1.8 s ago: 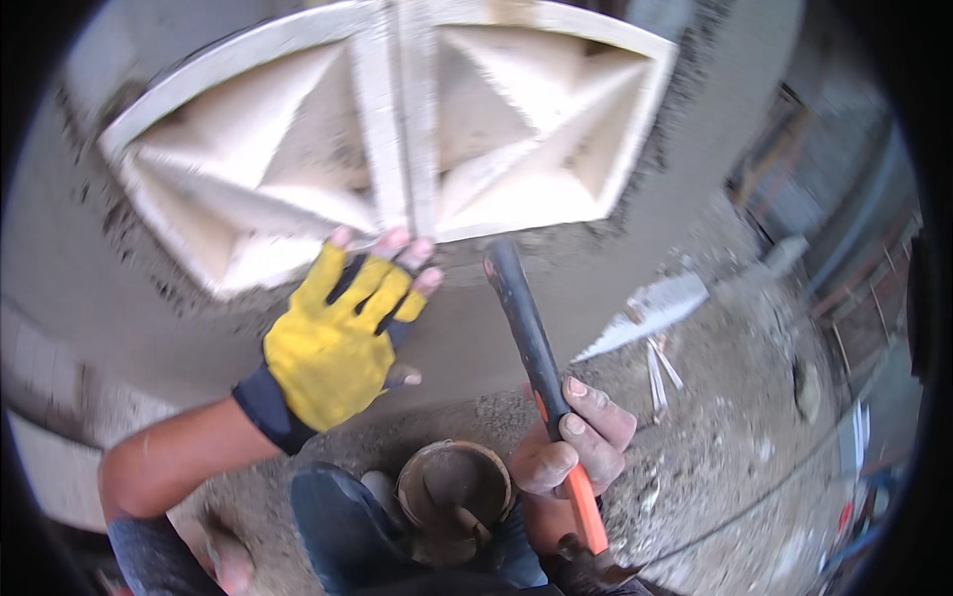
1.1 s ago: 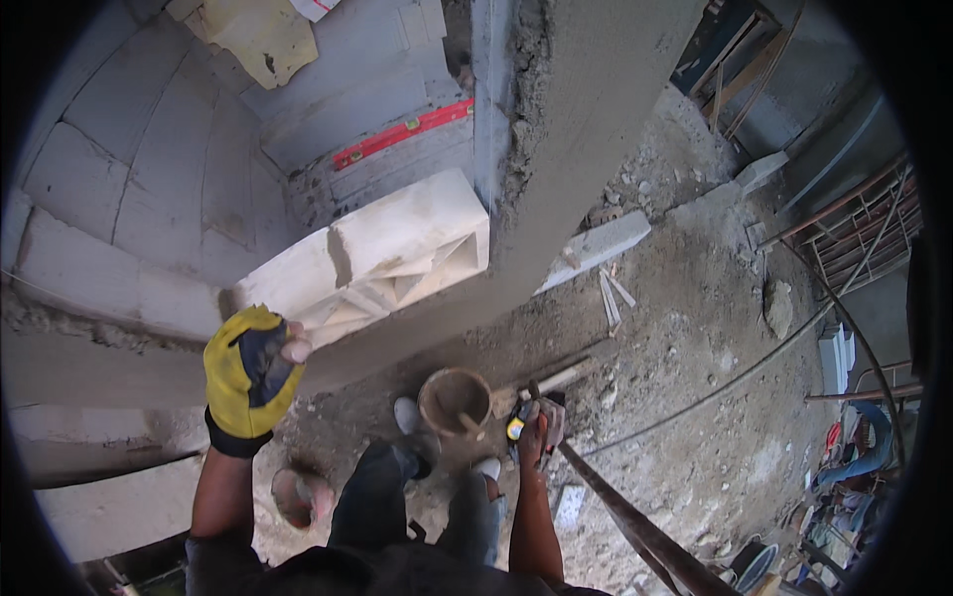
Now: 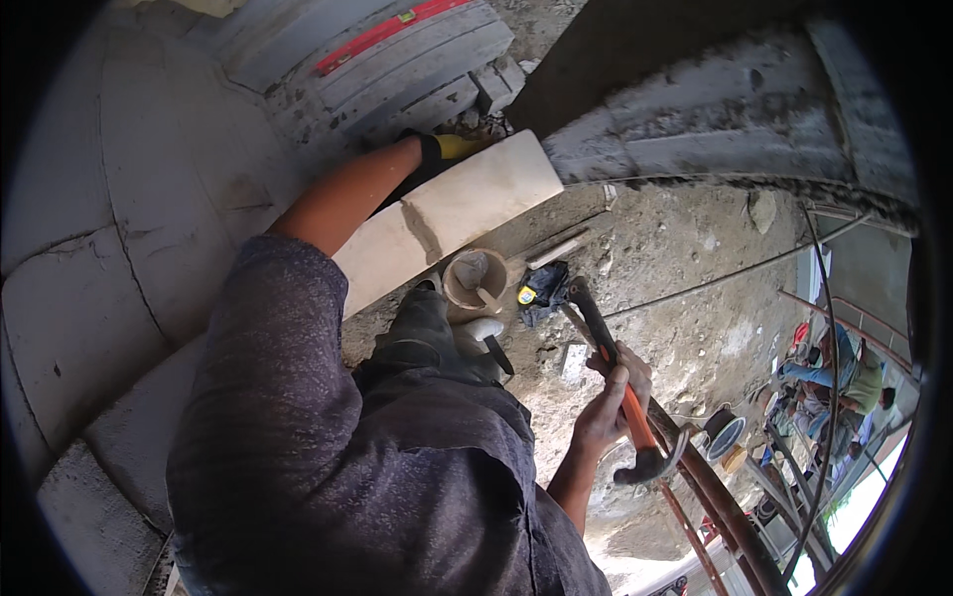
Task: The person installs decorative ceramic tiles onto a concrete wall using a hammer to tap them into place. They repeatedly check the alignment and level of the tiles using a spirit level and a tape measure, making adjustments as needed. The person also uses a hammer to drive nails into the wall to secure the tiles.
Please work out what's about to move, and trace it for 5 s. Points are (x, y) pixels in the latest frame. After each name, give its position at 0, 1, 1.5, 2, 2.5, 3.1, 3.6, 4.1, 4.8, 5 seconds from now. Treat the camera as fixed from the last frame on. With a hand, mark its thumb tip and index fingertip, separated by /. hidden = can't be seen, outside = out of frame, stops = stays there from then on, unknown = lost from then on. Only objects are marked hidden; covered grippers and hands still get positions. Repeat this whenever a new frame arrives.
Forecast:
claw hammer with orange and black handle: (625, 390) (532, 329) (511, 318) (510, 312) (587, 382) (600, 345) (600, 381) (592, 390) (525, 396) (554, 405)
left hand: (497, 142)/(482, 148) (470, 154)/(462, 188) (469, 156)/(465, 190) (471, 159)/(466, 189) (467, 165)/(454, 177) (396, 186)/(365, 166) (471, 414)/(452, 415) (420, 532)/(423, 519) outside outside
right hand: (624, 371)/(621, 357) (492, 289)/(499, 274) (472, 269)/(476, 256) (476, 261)/(479, 247) (578, 350)/(583, 347) (590, 359)/(594, 364) (598, 405)/(605, 407) (583, 399)/(587, 407) (521, 417)/(536, 407) (546, 422)/(559, 420)

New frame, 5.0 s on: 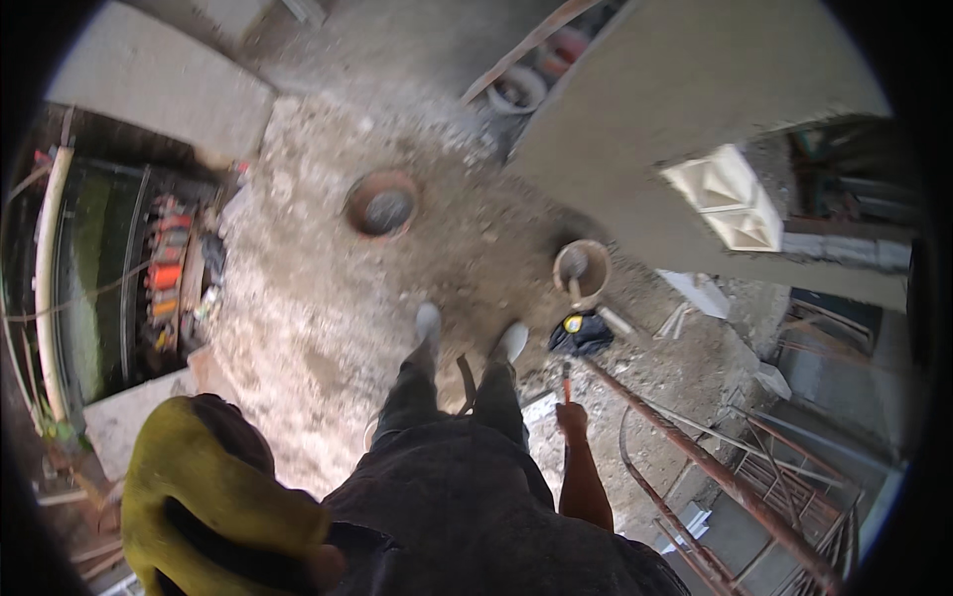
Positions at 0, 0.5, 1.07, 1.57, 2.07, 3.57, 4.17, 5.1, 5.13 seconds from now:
claw hammer with orange and black handle: (566, 390) (565, 419) (546, 397) (531, 379) (521, 339) stops
left hand: (384, 593)/outside (398, 363)/(398, 356) (409, 321)/(412, 310) (549, 299)/(552, 294) (398, 341)/(387, 333) (506, 247)/(483, 229) (602, 259)/(583, 248) (753, 307)/(745, 300) (759, 307)/(752, 300)
right hand: (550, 399)/(556, 408) (564, 438)/(569, 442) (558, 421)/(564, 424) (533, 373)/(536, 372) (503, 394)/(517, 387) (604, 387)/(607, 388) (669, 389)/(668, 391) (720, 360)/(715, 362) (718, 365)/(714, 368)

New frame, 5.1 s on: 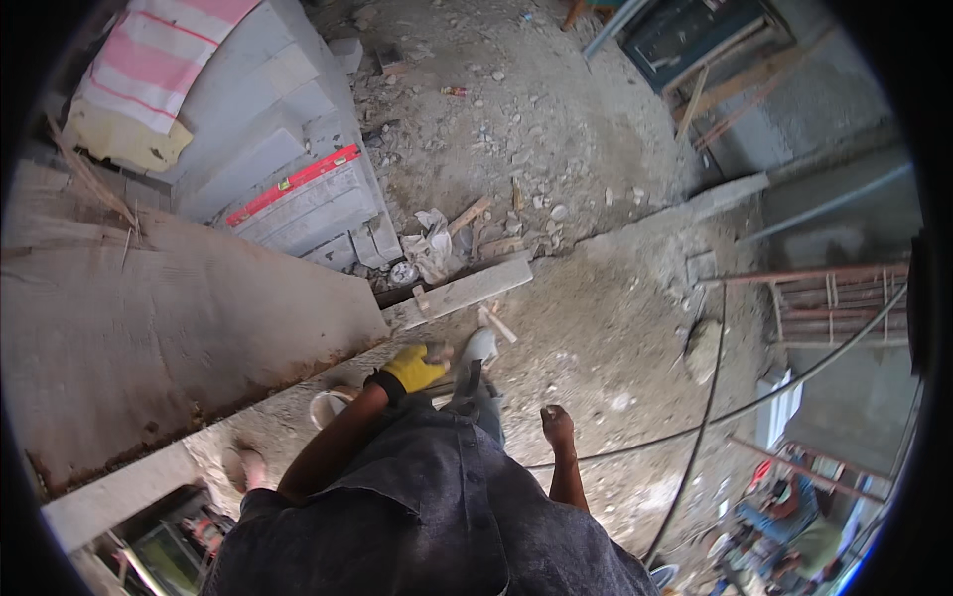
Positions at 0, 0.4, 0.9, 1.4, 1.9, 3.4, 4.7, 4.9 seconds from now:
red spirit level: (292, 183) (292, 183) (292, 183) (290, 182) (355, 24) (624, 506) (218, 512) (221, 499)
left hand: (448, 367)/(445, 355) (369, 210)/(372, 215) (339, 170)/(344, 194) (335, 168)/(341, 178) (445, 41)/(438, 56) (682, 462)/(662, 445) (195, 536)/(198, 524) (186, 510)/(195, 503)
right hand: (540, 410)/(549, 406) (618, 344)/(610, 357) (634, 232)/(639, 235) (450, 57)/(451, 70) (334, 16)/(308, 9) (646, 492)/(627, 530) (234, 482)/(242, 465) (248, 483)/(260, 476)

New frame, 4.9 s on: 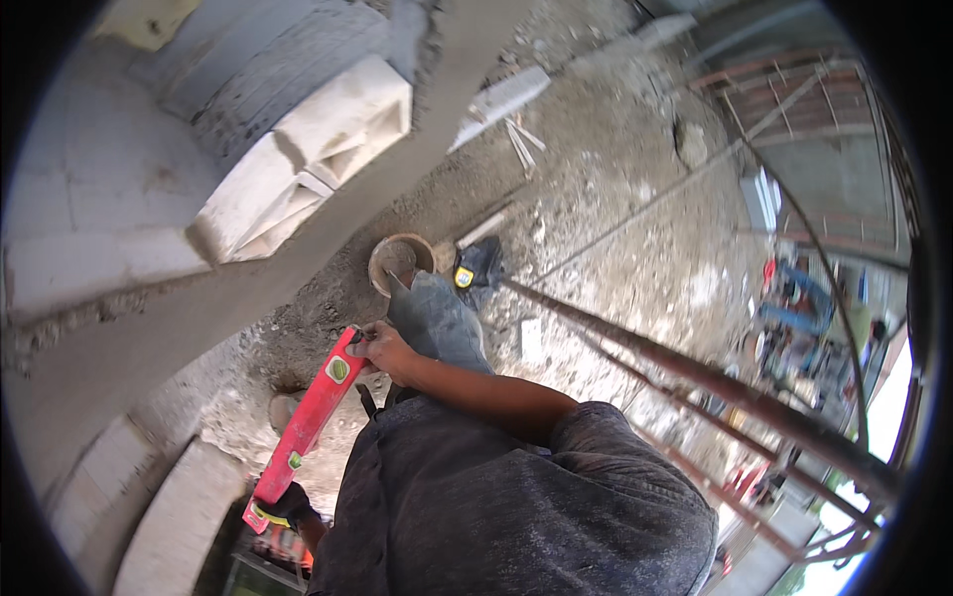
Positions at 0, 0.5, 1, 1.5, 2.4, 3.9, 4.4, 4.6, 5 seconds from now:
red spirit level: (307, 425) (348, 355) (332, 231) (328, 197) (309, 200) (366, 378) (467, 417) (490, 465) (411, 562)
yellow tape measure: hidden hidden hidden hidden hidden (463, 269) (499, 418) (507, 494) (571, 494)
left hand: (260, 495)/(268, 475) (274, 395)/(282, 384) (251, 306)/(260, 298) (233, 318)/(240, 303) (224, 314)/(231, 304) (372, 384)/(362, 358) (457, 435)/(441, 406) (494, 475)/(475, 452) (443, 560)/(416, 546)
right hand: (349, 346)/(359, 333) (458, 295)/(454, 291) (453, 143)/(447, 143) (418, 130)/(412, 128) (414, 122)/(408, 124) (464, 275)/(473, 264) (484, 387)/(464, 374) (494, 452)/(476, 427) (534, 456)/(529, 444)

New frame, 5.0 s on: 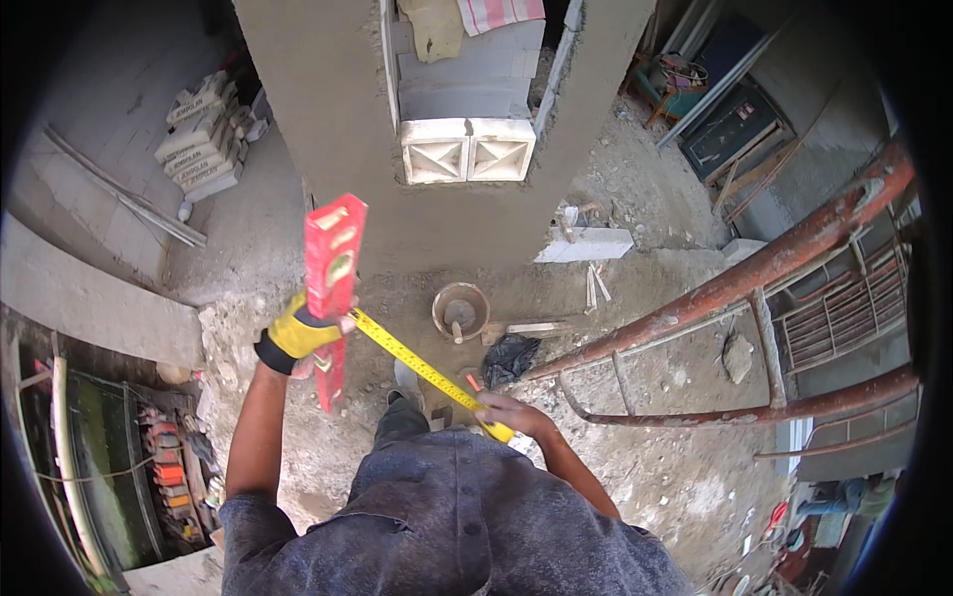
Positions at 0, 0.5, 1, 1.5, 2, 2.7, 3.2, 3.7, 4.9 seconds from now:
red spirit level: (332, 298) (310, 250) (449, 206) (469, 182) (465, 185) (463, 193) (463, 186) (466, 177) (467, 176)
yellow tape measure: (499, 428) (537, 452) (497, 348) (535, 300) (567, 281) (560, 276) (555, 272) (505, 279) (482, 282)
left hand: (351, 323)/(352, 291) (270, 206)/(274, 222) (403, 205)/(412, 212) (419, 179)/(430, 187) (414, 173)/(422, 183) (408, 174)/(416, 181) (411, 169)/(418, 176) (418, 165)/(426, 175) (421, 166)/(431, 177)
right hand: (479, 416)/(479, 414) (535, 425)/(525, 432) (514, 324)/(499, 330) (546, 279)/(535, 288) (574, 267)/(567, 274) (569, 267)/(563, 273) (562, 263)/(557, 271) (514, 270)/(509, 279) (495, 275)/(488, 281)

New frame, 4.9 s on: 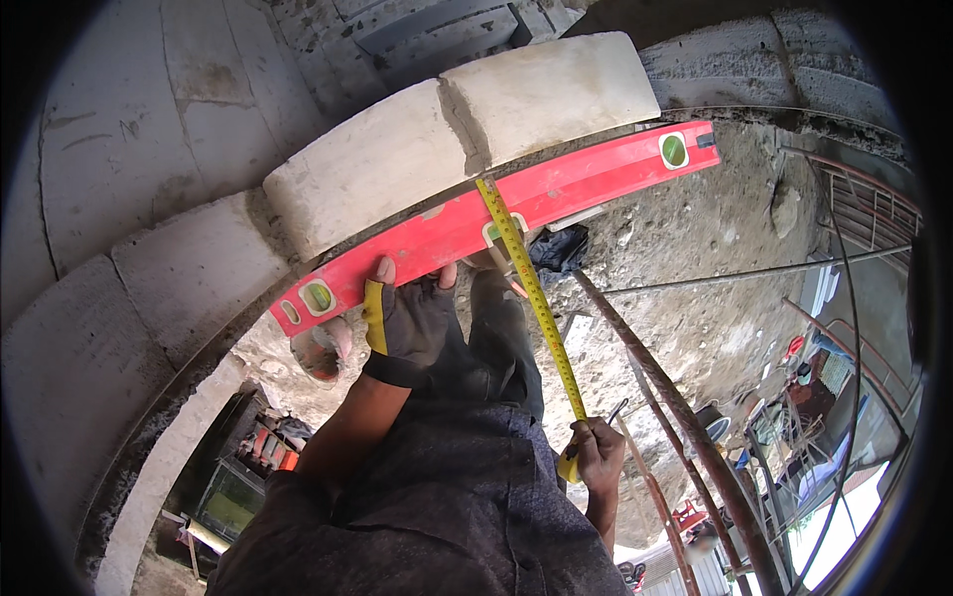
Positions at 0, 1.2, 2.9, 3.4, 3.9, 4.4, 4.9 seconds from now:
red spirit level: (491, 213) (491, 206) (509, 198) (448, 136) (507, 134) (482, 212) (485, 185)
yellow tape measure: (570, 465) (528, 487) (475, 502) (485, 487) (513, 474) (541, 471) (593, 406)
left hand: (383, 259)/(410, 234) (414, 261)/(431, 232) (439, 270)/(444, 236) (380, 212)/(405, 192) (417, 200)/(451, 187) (425, 250)/(438, 238) (427, 228)/(439, 214)
right hand: (582, 428)/(573, 432) (538, 446)/(529, 454) (481, 463)/(478, 468) (491, 456)/(488, 457) (530, 450)/(521, 447) (547, 443)/(538, 450) (602, 374)/(593, 384)

